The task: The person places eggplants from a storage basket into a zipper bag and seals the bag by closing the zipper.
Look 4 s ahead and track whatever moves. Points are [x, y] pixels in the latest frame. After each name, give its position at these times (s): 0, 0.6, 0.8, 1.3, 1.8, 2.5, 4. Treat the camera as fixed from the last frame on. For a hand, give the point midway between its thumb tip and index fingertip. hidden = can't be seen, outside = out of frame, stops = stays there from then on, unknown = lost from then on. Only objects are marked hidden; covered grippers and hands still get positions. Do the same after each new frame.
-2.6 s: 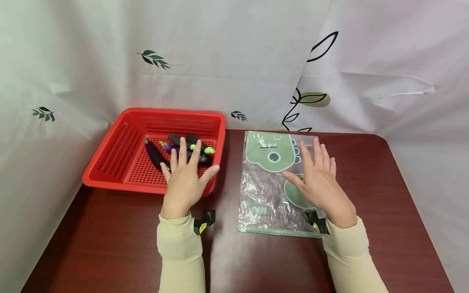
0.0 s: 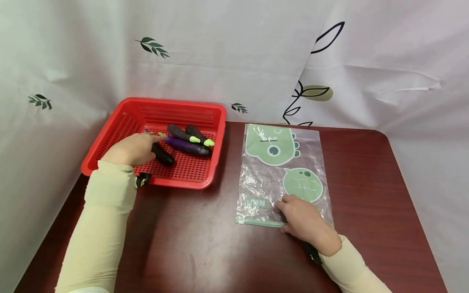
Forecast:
glossy dark eggplant: [160, 152] [160, 152] [160, 152] [156, 154] [157, 154] [159, 155] [153, 144]
left hand: [152, 145] [146, 151] stops

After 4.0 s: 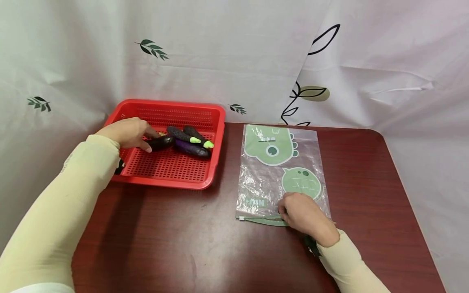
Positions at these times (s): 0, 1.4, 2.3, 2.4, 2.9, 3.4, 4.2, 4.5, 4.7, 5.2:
glossy dark eggplant: [155, 144] [148, 124] [166, 130] [168, 131] [174, 141] [186, 153] [214, 163] [224, 169] [232, 173] [244, 184]
left hand: [148, 145] [139, 130] [156, 139] [160, 141] [169, 153] [183, 163] [208, 173] [217, 178] [225, 183] [238, 194]

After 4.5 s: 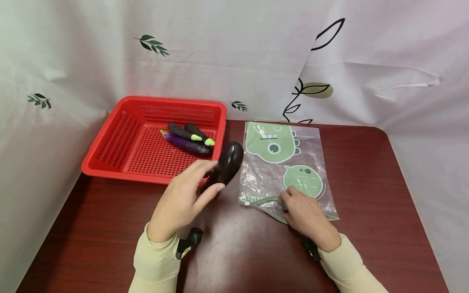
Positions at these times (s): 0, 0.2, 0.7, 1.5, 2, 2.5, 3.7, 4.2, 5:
glossy dark eggplant: [225, 167] [233, 172] [246, 182] [254, 192] [257, 198] [259, 201] [265, 208] [270, 206] [275, 207]
left hand: [218, 177] [226, 182] [239, 192] [248, 199] [251, 209] [249, 215] [257, 221] [262, 216] [266, 216]
right hand: [282, 211] [281, 210] [281, 208] [281, 205] [282, 203] [282, 202] [281, 199] [281, 198] [282, 196]

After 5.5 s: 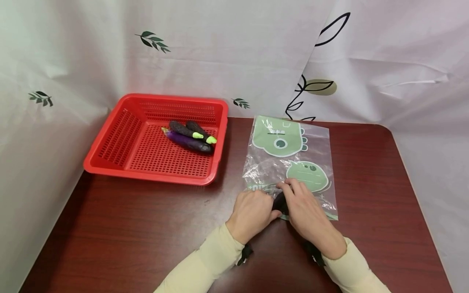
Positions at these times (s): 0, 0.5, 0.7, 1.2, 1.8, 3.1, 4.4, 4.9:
glossy dark eggplant: [278, 204] [281, 201] [282, 200] [282, 200] [280, 202] [285, 197] hidden hidden
left hand: [271, 213] [274, 209] [274, 209] [273, 211] [268, 214] [281, 202] [283, 200] [283, 195]

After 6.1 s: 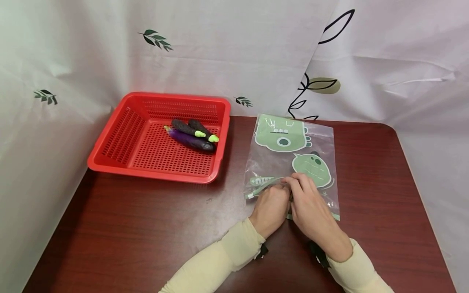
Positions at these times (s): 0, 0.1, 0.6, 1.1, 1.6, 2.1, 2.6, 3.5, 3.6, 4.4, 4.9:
left hand: [286, 196] [286, 197] [282, 200] [278, 192] [258, 169] [245, 158] [231, 150] [209, 144] [207, 145] [198, 144] [191, 137]

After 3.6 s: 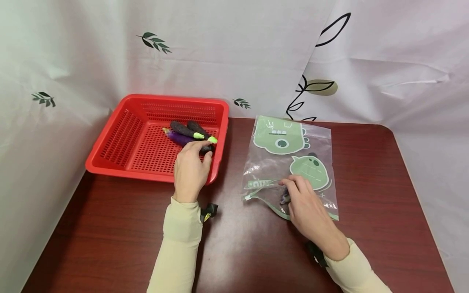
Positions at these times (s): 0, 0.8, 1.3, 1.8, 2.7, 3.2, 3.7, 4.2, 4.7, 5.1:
small eggplant with bright green stem: [185, 130] [185, 130] [185, 130] [185, 130] [192, 132] [193, 134] [192, 132] [186, 127] [186, 122] [182, 121]
left hand: [206, 146] [197, 146] [190, 138] [189, 133] [189, 133] [189, 135] [187, 134] [184, 128] [182, 125] [180, 122]

